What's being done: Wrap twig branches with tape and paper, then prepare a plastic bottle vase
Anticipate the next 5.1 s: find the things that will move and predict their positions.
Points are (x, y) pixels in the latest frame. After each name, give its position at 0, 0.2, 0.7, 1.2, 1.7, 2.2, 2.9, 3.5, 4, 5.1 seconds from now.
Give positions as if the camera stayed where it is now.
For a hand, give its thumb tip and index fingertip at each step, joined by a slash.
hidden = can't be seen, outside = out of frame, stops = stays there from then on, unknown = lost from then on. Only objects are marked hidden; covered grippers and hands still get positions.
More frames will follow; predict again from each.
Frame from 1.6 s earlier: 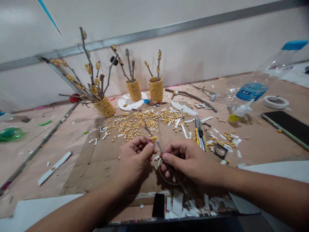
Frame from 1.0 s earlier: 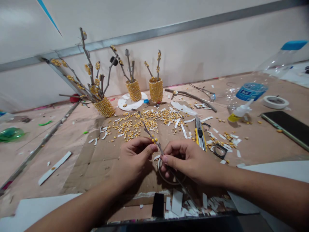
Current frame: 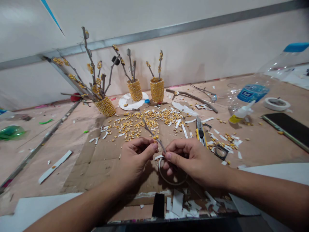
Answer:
twig with yellow kernels: (162, 147) (162, 149) (161, 152) (171, 138) (174, 133) (176, 135) (170, 134) (142, 138) (139, 132) (138, 138)
thin white tape roll: (173, 169) (173, 169) (173, 169) (173, 169) (173, 169) (173, 169) (173, 169) (164, 173) (170, 145) (162, 148)
left hand: (159, 144)/(157, 147) (160, 145)/(157, 150) (163, 151)/(156, 152) (150, 136)/(150, 143) (161, 148)/(165, 150) (163, 160)/(161, 166) (170, 151)/(170, 147) (148, 133)/(147, 128) (148, 142)/(144, 138) (156, 139)/(151, 146)
right hand: (160, 154)/(164, 162) (158, 157)/(165, 166) (157, 166)/(166, 171) (169, 141)/(171, 149) (172, 132)/(173, 136) (172, 131)/(173, 136) (167, 135)/(168, 140) (168, 203)/(168, 183) (177, 153)/(176, 154) (170, 160)/(169, 161)

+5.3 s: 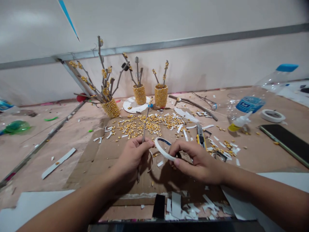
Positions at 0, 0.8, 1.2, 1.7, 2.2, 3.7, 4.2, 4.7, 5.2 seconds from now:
twig with yellow kernels: (144, 135) (143, 137) (143, 137) (143, 137) (148, 139) (149, 140) (153, 139) (162, 139) (161, 144)
thin white tape roll: (167, 149) (167, 147) (170, 144) (175, 136) (170, 144) (172, 146) (177, 146) (176, 149) (175, 152)
left hand: (160, 141)/(151, 147) (161, 144)/(154, 143) (159, 140)/(153, 145) (158, 141)/(152, 147) (164, 149)/(161, 146) (163, 152)/(157, 155) (154, 140)/(157, 147) (162, 147)/(163, 154) (162, 143)/(162, 159)
right hand: (173, 162)/(173, 162) (177, 146)/(175, 148) (180, 143)/(178, 145) (178, 137)/(178, 139) (169, 154)/(166, 153) (169, 154)/(167, 155) (171, 146)/(168, 148) (171, 150)/(168, 152) (170, 152)/(168, 155)

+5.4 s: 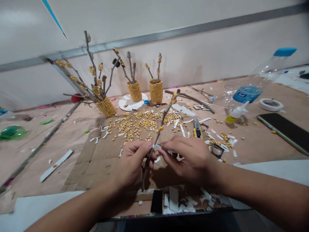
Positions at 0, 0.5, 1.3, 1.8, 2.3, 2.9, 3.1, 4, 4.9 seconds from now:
twig with yellow kernels: (154, 143) (155, 139) (159, 138) (160, 141) (158, 141) (155, 139) (156, 139) (161, 141) (162, 145)
thin white tape roll: (168, 149) (170, 147) (172, 148) (170, 150) (170, 150) (169, 150) (166, 147) (163, 144) (166, 149)
left hand: (155, 141)/(154, 157) (159, 148)/(148, 143) (157, 142)/(158, 142) (161, 147)/(156, 147) (157, 146)/(156, 148) (160, 144)/(153, 145) (159, 144)/(154, 147) (157, 144)/(152, 142) (161, 150)/(154, 147)

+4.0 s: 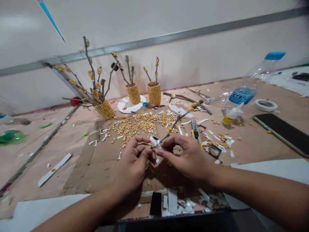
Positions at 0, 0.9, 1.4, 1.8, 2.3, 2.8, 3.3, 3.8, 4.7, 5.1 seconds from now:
twig with yellow kernels: (159, 143) (160, 148) (157, 144) (156, 143) (143, 139) (136, 135) (150, 138) (165, 144) (165, 147) (164, 148)
thin white tape roll: (161, 146) (164, 151) (162, 151) (159, 142) (161, 146) (174, 139) (171, 149) stops
left hand: (155, 146)/(150, 144) (159, 153)/(153, 149) (153, 147)/(152, 149) (154, 146)/(151, 151) (147, 135)/(141, 147) (142, 136)/(138, 143) (156, 141)/(154, 147) (163, 156)/(167, 162) (160, 158)/(167, 157) (161, 159)/(165, 159)
right hand: (158, 151)/(162, 152) (158, 152)/(161, 154) (154, 152)/(158, 156) (155, 155)/(158, 164) (154, 166)/(154, 175) (165, 149)/(171, 154) (163, 147)/(162, 149) (161, 146)/(164, 155) (162, 151)/(167, 157) (165, 152)/(163, 159)

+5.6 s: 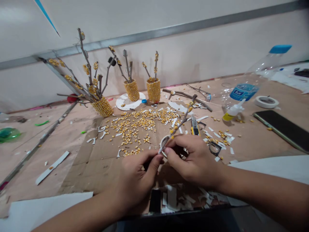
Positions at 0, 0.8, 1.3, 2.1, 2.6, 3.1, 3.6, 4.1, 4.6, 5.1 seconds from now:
left hand: (160, 157)/(164, 158) (166, 156)/(166, 165) (161, 157)/(165, 163) (159, 155)/(163, 157) (159, 157)/(163, 157) (160, 156)/(164, 158) (161, 157)/(164, 159) (160, 158)/(165, 160) (159, 158)/(160, 164) (160, 159)/(160, 166)
right hand: (166, 149)/(166, 158) (167, 148)/(169, 156) (164, 146)/(165, 151) (163, 141)/(165, 157) (164, 151)/(163, 160) (167, 151)/(162, 158) (166, 150)/(162, 158) (162, 149)/(169, 161) (166, 145)/(165, 156) (166, 147)/(166, 156)

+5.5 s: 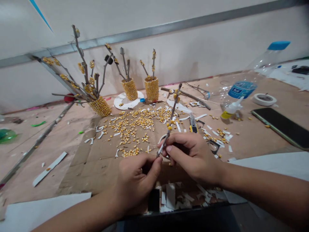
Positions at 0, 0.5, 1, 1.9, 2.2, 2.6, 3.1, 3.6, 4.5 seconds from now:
left hand: (159, 160)/(160, 166) (162, 159)/(163, 172) (163, 163)/(164, 173) (158, 158)/(161, 178) (159, 160)/(162, 167) (160, 160)/(160, 170) (163, 162)/(163, 170) (160, 156)/(159, 167) (161, 159)/(158, 168)
right hand: (166, 147)/(163, 156) (167, 145)/(166, 156) (163, 146)/(167, 154) (159, 149)/(161, 156) (161, 146)/(161, 151) (162, 147)/(163, 152) (163, 150)/(168, 153) (162, 146)/(161, 151) (165, 148)/(164, 152)

